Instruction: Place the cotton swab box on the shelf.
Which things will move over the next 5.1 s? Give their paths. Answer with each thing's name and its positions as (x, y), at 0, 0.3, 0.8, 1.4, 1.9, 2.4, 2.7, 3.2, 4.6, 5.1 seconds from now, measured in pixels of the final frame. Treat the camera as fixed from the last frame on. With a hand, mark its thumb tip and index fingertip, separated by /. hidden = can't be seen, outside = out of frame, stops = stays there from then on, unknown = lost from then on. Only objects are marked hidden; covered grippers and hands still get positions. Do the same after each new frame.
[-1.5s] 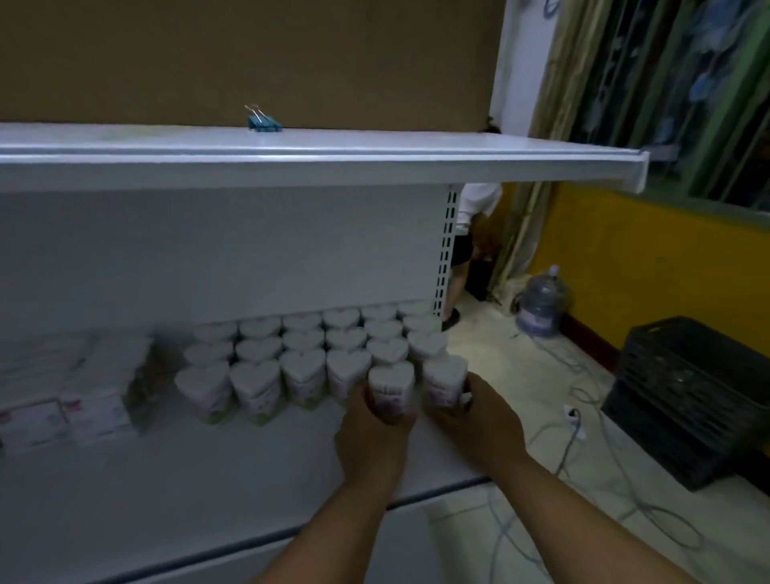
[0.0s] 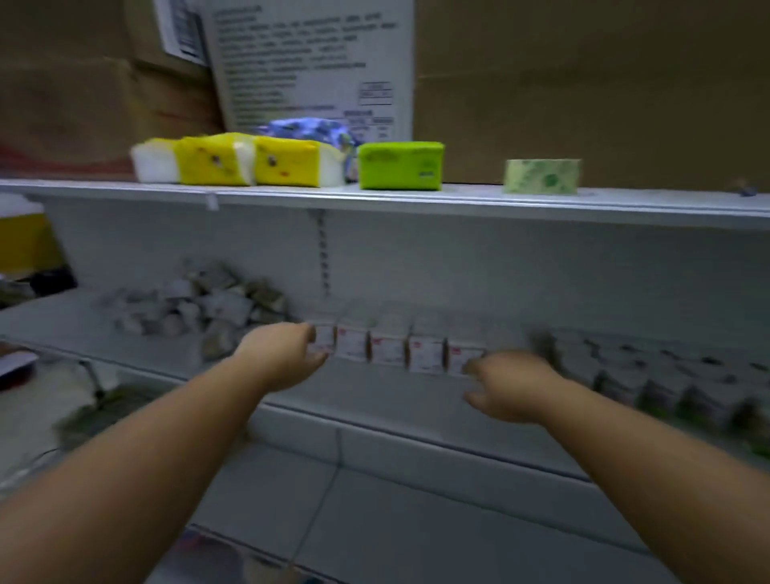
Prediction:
white cotton swab pack with red logo: hidden hidden hidden (101, 298) (101, 298) (101, 298) (101, 295) (82, 289) (162, 364) (358, 392)
white cotton swab pack with red logo: hidden hidden hidden hidden (150, 306) (150, 306) (150, 306) (140, 302) (167, 384) (355, 420)
left hand: (330, 344)/(314, 331) (202, 372)/(197, 332) (169, 326)/(173, 301) (71, 321)/(93, 298) (64, 322)/(80, 299) (91, 295)/(83, 295) (98, 293)/(93, 295) (81, 292)/(76, 280) (142, 366)/(164, 352) (336, 390)/(355, 376)
right hand: (458, 389)/(459, 366) (313, 378)/(307, 334) (217, 322)/(218, 298) (107, 309)/(121, 285) (94, 294)/(103, 286) (117, 299)/(129, 287) (85, 316)/(96, 304) (111, 296)/(122, 294) (130, 394)/(128, 383) (324, 429)/(346, 412)

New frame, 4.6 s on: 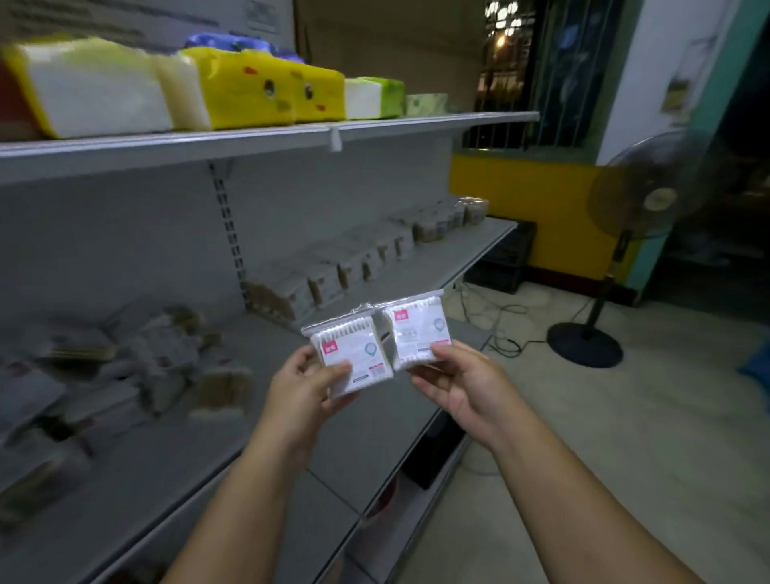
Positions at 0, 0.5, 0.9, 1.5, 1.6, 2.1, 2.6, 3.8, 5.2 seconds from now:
white cotton swab pack with red logo: (351, 354) (428, 275) (403, 258) (330, 299) (322, 301) (307, 310) stops
white cotton swab pack with red logo: (416, 329) (475, 265) (440, 245) (351, 287) (343, 291) stops
left hand: (348, 368)/(340, 346) (423, 281)/(420, 267) (398, 259)/(394, 248) (327, 307)/(324, 299) (320, 310)/(317, 301) (307, 319)/(280, 304) (315, 321)/(280, 304) outside outside
right hand: (426, 347)/(418, 341) (477, 276)/(474, 262) (442, 251)/(439, 242) (357, 288)/(354, 280) (351, 292)/(346, 282) (345, 295)/(356, 294) (351, 284)/(369, 292) outside outside

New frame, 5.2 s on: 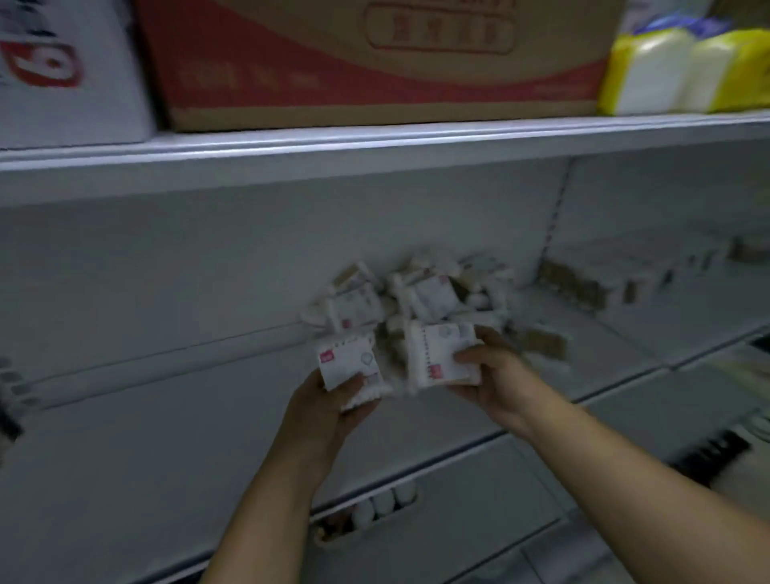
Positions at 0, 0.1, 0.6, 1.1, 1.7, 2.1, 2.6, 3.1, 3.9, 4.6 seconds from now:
white cotton swab pack with red logo: (353, 368) (412, 373) (727, 387) (753, 336) (702, 285) (692, 280) (683, 277) stops
white cotton swab pack with red logo: (442, 354) (494, 358) outside outside (740, 286) (713, 273) (704, 272) (704, 272) (704, 272) hidden
left hand: (361, 376)/(363, 353) (422, 384)/(422, 361) (735, 399)/(734, 378) (747, 346)/(745, 332) (692, 291)/(680, 281) (687, 286)/(673, 278) (695, 294)/(682, 287) (687, 298)/(675, 288) (610, 410)/(552, 369) (454, 375)/(413, 337)
right hand: (451, 357)/(441, 332) (502, 368)/(490, 344) outside outside (743, 291)/(751, 287) (707, 279)/(723, 276) (702, 279)/(709, 282) (706, 282)/(694, 281) (681, 334)/(637, 305) (492, 319)/(471, 299)

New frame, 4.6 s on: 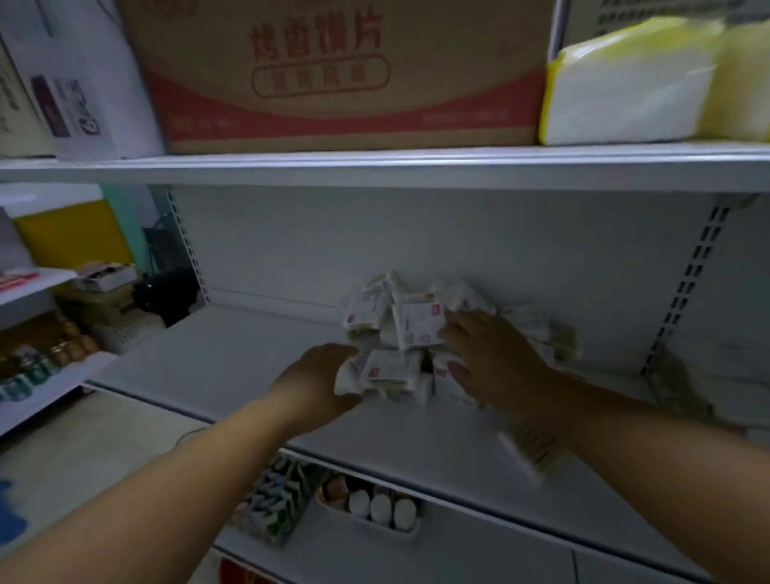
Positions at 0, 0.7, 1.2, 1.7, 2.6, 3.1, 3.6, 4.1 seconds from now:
white cotton swab pack with red logo: (390, 368) (380, 360) (320, 340) (467, 423) outside outside outside outside
white cotton swab pack with red logo: (420, 323) (415, 323) (379, 305) (564, 417) outside outside outside outside
left hand: (369, 392)/(361, 344) (373, 378)/(380, 335) (305, 364)/(341, 320) (460, 411)/(487, 386) outside outside outside outside
right hand: (447, 363)/(442, 336) (409, 344)/(418, 294) (352, 332)/(372, 289) (532, 428)/(583, 385) outside outside outside outside

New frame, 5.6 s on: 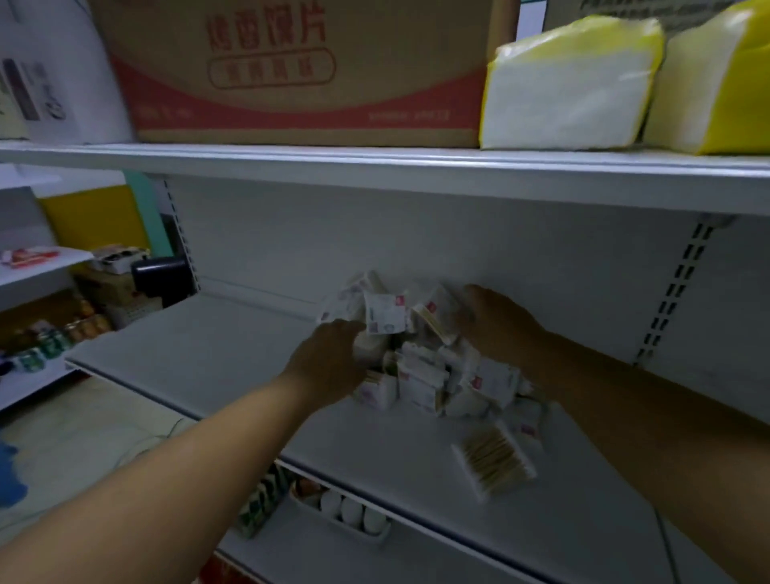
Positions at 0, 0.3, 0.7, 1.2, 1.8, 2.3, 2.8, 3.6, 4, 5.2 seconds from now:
white cotton swab pack with red logo: (386, 313) (393, 311) (370, 285) (469, 361) (704, 561) (714, 493) (726, 497) stops
white cotton swab pack with red logo: (440, 313) (439, 311) (442, 283) (579, 405) outside outside outside outside stops
white cotton swab pack with red logo: (493, 459) (493, 459) (493, 459) (493, 459) (493, 459) (493, 459) (493, 459) (493, 459) hidden (431, 405)
white cotton swab pack with red logo: (491, 378) (491, 378) (491, 378) (491, 378) (491, 378) (491, 378) (491, 378) (491, 378) (491, 378) (507, 385)
left hand: (363, 360)/(362, 318) (379, 315)/(379, 269) (373, 305)/(362, 285) (479, 376)/(487, 356) (689, 564)/(680, 559) (702, 510)/(691, 489) (720, 507)/(665, 426) (705, 490)/(647, 434) (510, 452)/(505, 442) (443, 445)/(441, 398)
right hand: (445, 312)/(460, 302) (436, 329)/(450, 284) (426, 303)/(460, 282) (586, 411)/(586, 395) outside outside outside outside (626, 534)/outside (507, 401)/(524, 373)

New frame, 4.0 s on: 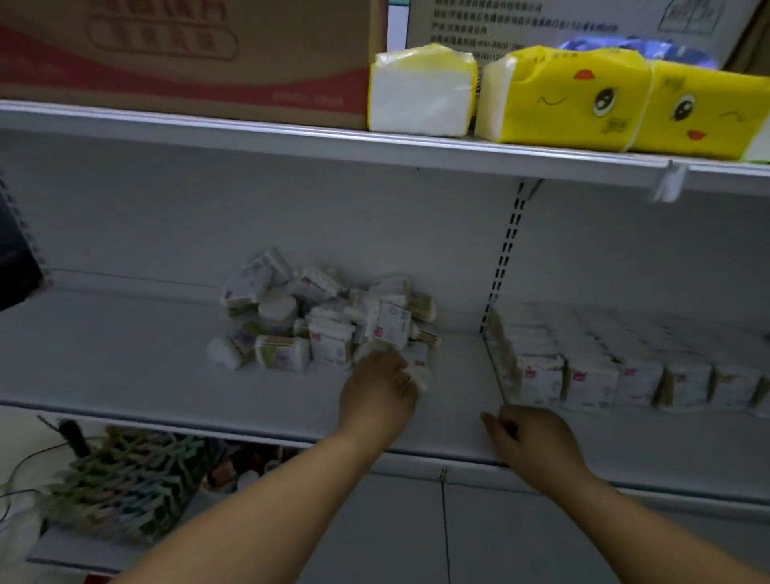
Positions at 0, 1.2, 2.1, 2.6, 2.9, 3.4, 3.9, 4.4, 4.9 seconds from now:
white cotton swab pack with red logo: hidden (343, 354) (603, 420) (647, 390) (639, 394) (645, 392) (645, 392) (645, 392) hidden
white cotton swab pack with red logo: (389, 323) (402, 329) (728, 438) (704, 402) (684, 397) (697, 396) (697, 396) hidden hidden
left hand: (408, 375)/(404, 370) (357, 381)/(351, 348) (589, 416)/(583, 394) (644, 368)/(634, 353) (636, 372)/(629, 356) (665, 404)/(651, 324) (378, 403)/(374, 372) (305, 369)/(309, 333) (319, 335)/(324, 315)
right hand: (486, 412)/(516, 443) (403, 341)/(413, 317) (713, 440)/(732, 441) (705, 413)/(733, 406) (693, 402)/(687, 368) (719, 402)/(729, 401) (435, 412)/(427, 379) (420, 366)/(446, 356) (407, 358)/(428, 369)

